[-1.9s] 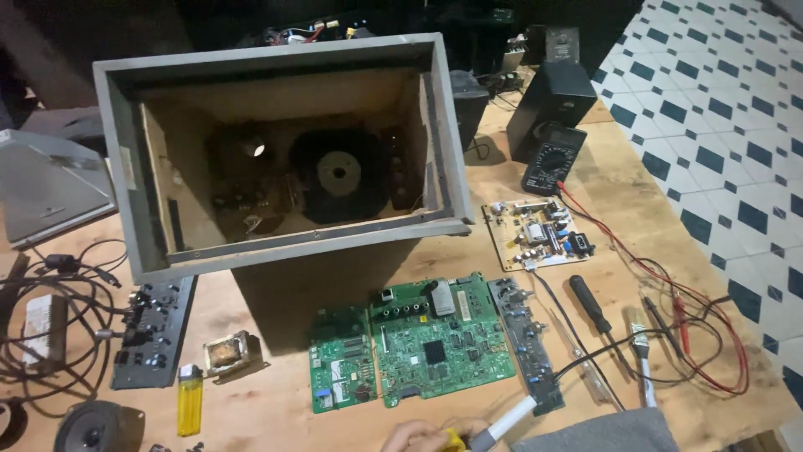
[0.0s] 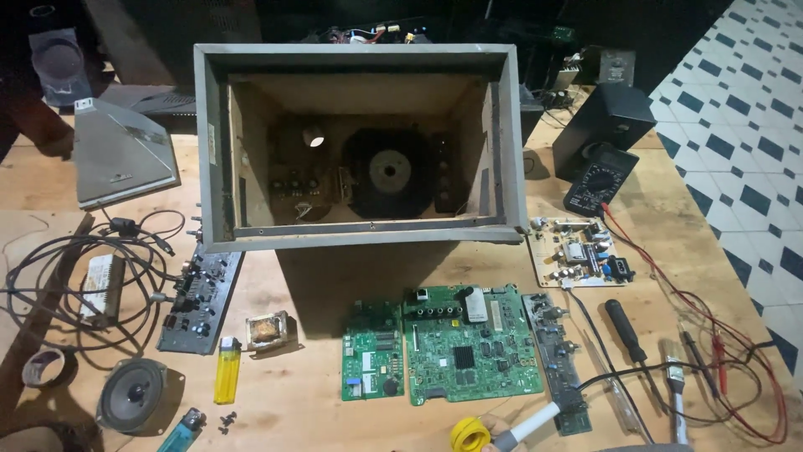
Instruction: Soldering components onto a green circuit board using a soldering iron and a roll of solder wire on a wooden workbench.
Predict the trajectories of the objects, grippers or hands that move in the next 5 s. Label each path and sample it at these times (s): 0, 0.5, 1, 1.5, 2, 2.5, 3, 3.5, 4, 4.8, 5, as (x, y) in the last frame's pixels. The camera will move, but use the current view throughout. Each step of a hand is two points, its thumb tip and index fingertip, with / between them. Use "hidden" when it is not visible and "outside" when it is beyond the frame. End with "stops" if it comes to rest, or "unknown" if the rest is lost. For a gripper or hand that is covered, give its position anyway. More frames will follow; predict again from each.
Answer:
white and grey soldering iron: hidden hidden (526, 424) (528, 427) (536, 420) stops
yellow solder wire spool: hidden hidden (464, 435) (472, 430) (468, 433) (454, 427) (443, 424) (432, 420) (449, 413) (421, 395) (399, 372)

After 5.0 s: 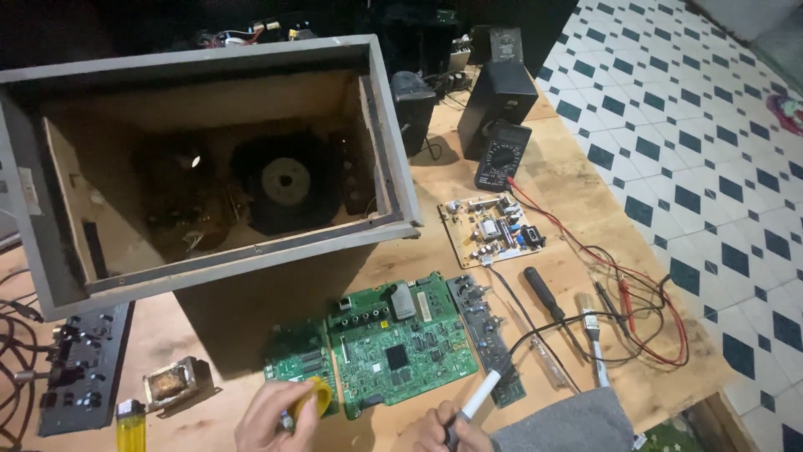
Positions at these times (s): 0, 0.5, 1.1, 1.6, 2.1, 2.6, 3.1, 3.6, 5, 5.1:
white and grey soldering iron: (478, 398) (500, 398) (566, 262) (511, 236) (516, 239) (583, 199) (521, 271) (505, 282) (350, 317) (361, 314)
yellow solder wire spool: (314, 398) (305, 390) (386, 302) (389, 297) (379, 300) (377, 301) (375, 304) (331, 311) (196, 397) (194, 391)
left hand: (313, 398)/(320, 385) (308, 398)/(303, 373) (384, 301)/(387, 286) (385, 298)/(388, 289) (380, 299)/(379, 283) (380, 298)/(378, 283) (376, 301)/(377, 288) (335, 307)/(340, 296) (184, 389)/(181, 385) (183, 388)/(178, 380)
right hand: (458, 422)/(452, 426) (475, 405)/(440, 427) (493, 286)/(495, 275) (463, 253)/(473, 253) (465, 251)/(475, 257) (519, 209)/(526, 219) (467, 260)/(469, 271) (464, 266)/(457, 276) (292, 342)/(294, 340) (297, 331)/(303, 328)

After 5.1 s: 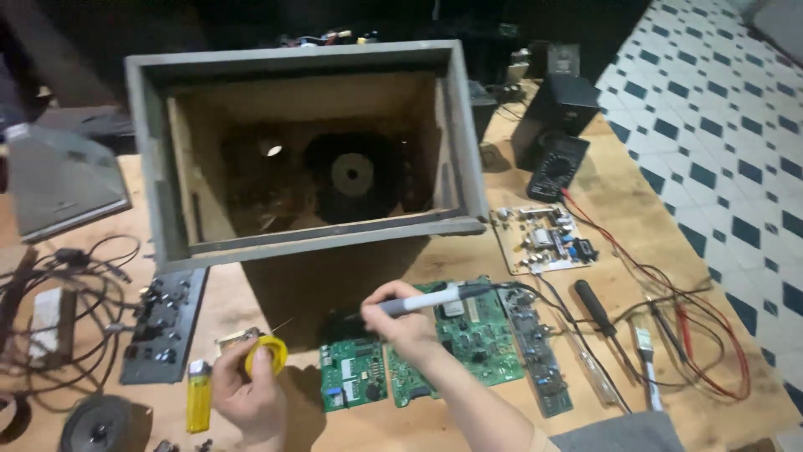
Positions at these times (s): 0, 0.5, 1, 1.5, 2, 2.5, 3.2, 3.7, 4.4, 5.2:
white and grey soldering iron: (424, 300) (422, 292) (414, 298) (408, 304) (405, 309) (405, 309) (400, 311) (410, 300) (412, 301) (420, 294)
yellow solder wire spool: (266, 357) (275, 364) (273, 372) (280, 372) (278, 374) (278, 372) stops
left hand: (257, 352)/(253, 344) (273, 355)/(273, 348) (273, 361)/(273, 356) (281, 362)/(282, 358) (284, 363)/(282, 358) (283, 362)/(283, 358) (290, 359)/(286, 355) stops
right hand: (363, 311)/(369, 308) (361, 307)/(380, 295) (357, 318)/(367, 309) (352, 323)/(361, 313) (353, 324)/(360, 317) (351, 326)/(357, 319) (348, 326)/(355, 320) (357, 323)/(363, 317) (362, 320)/(368, 312) (369, 314)/(377, 308)

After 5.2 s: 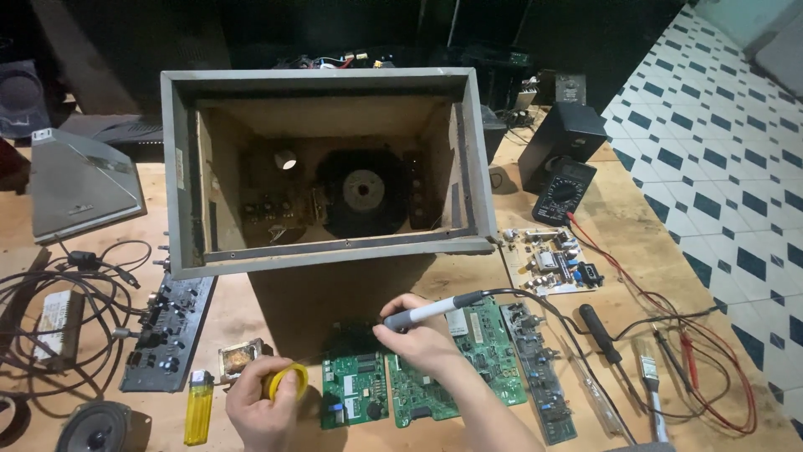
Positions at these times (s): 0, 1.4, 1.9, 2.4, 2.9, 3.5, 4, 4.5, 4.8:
yellow solder wire spool: (287, 383) (299, 380) (299, 380) (299, 380) (298, 381) (306, 380) stops
left hand: (293, 373)/(291, 366) (306, 367)/(303, 362) (305, 367)/(303, 363) (304, 369)/(303, 364) (303, 367)/(301, 363) (311, 368)/(311, 364) stops

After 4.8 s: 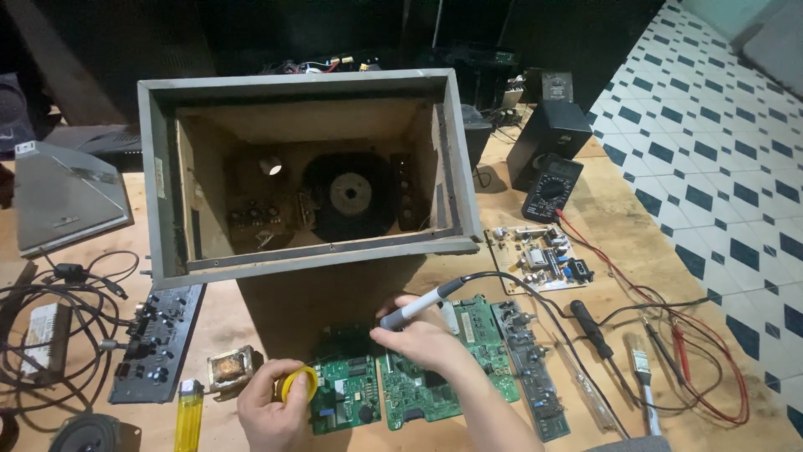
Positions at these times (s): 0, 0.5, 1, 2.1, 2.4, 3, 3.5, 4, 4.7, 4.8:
right hand: (373, 333)/(380, 326) (375, 331)/(387, 329) (376, 330)/(389, 328) (378, 338)/(382, 328) (375, 341)/(379, 333) (372, 344)/(377, 335) stops

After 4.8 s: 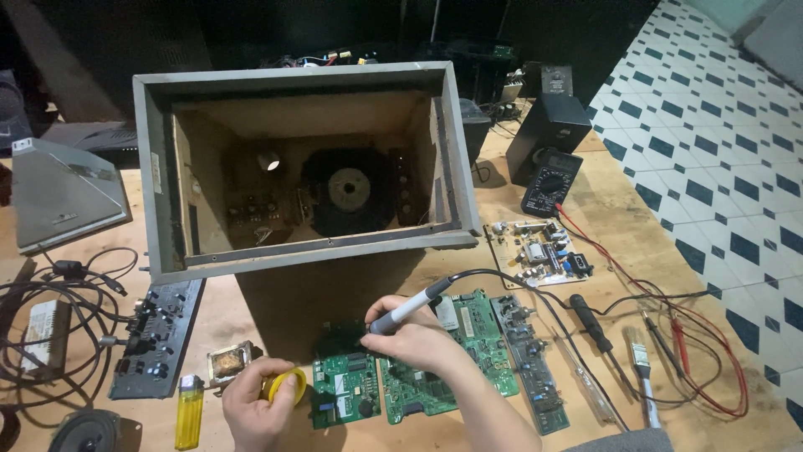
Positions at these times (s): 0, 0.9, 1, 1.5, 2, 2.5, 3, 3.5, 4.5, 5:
white and grey soldering iron: (406, 308) (406, 309) (408, 309) (407, 310) (402, 313) (404, 310) (402, 312) (407, 308) (424, 297) (415, 300)
yellow solder wire spool: (286, 385) (281, 387) (281, 387) (280, 388) (284, 389) (287, 392) (291, 393) (286, 391) (291, 392) (304, 392)
left hand: (292, 376)/(292, 371) (286, 376)/(286, 372) (286, 377)/(285, 373) (286, 377)/(286, 372) (292, 379)/(291, 375) (294, 383)/(293, 378) (302, 382)/(301, 379) (293, 381)/(293, 376) (296, 382)/(297, 375) (311, 379)/(311, 376)
right hand: (365, 341)/(369, 329) (361, 342)/(367, 331) (361, 341)/(367, 330) (360, 344)/(365, 334) (359, 346)/(363, 336) (367, 349)/(372, 341) (367, 350)/(370, 343) (369, 347)/(373, 337) (384, 339)/(388, 330) (378, 344)/(382, 333)

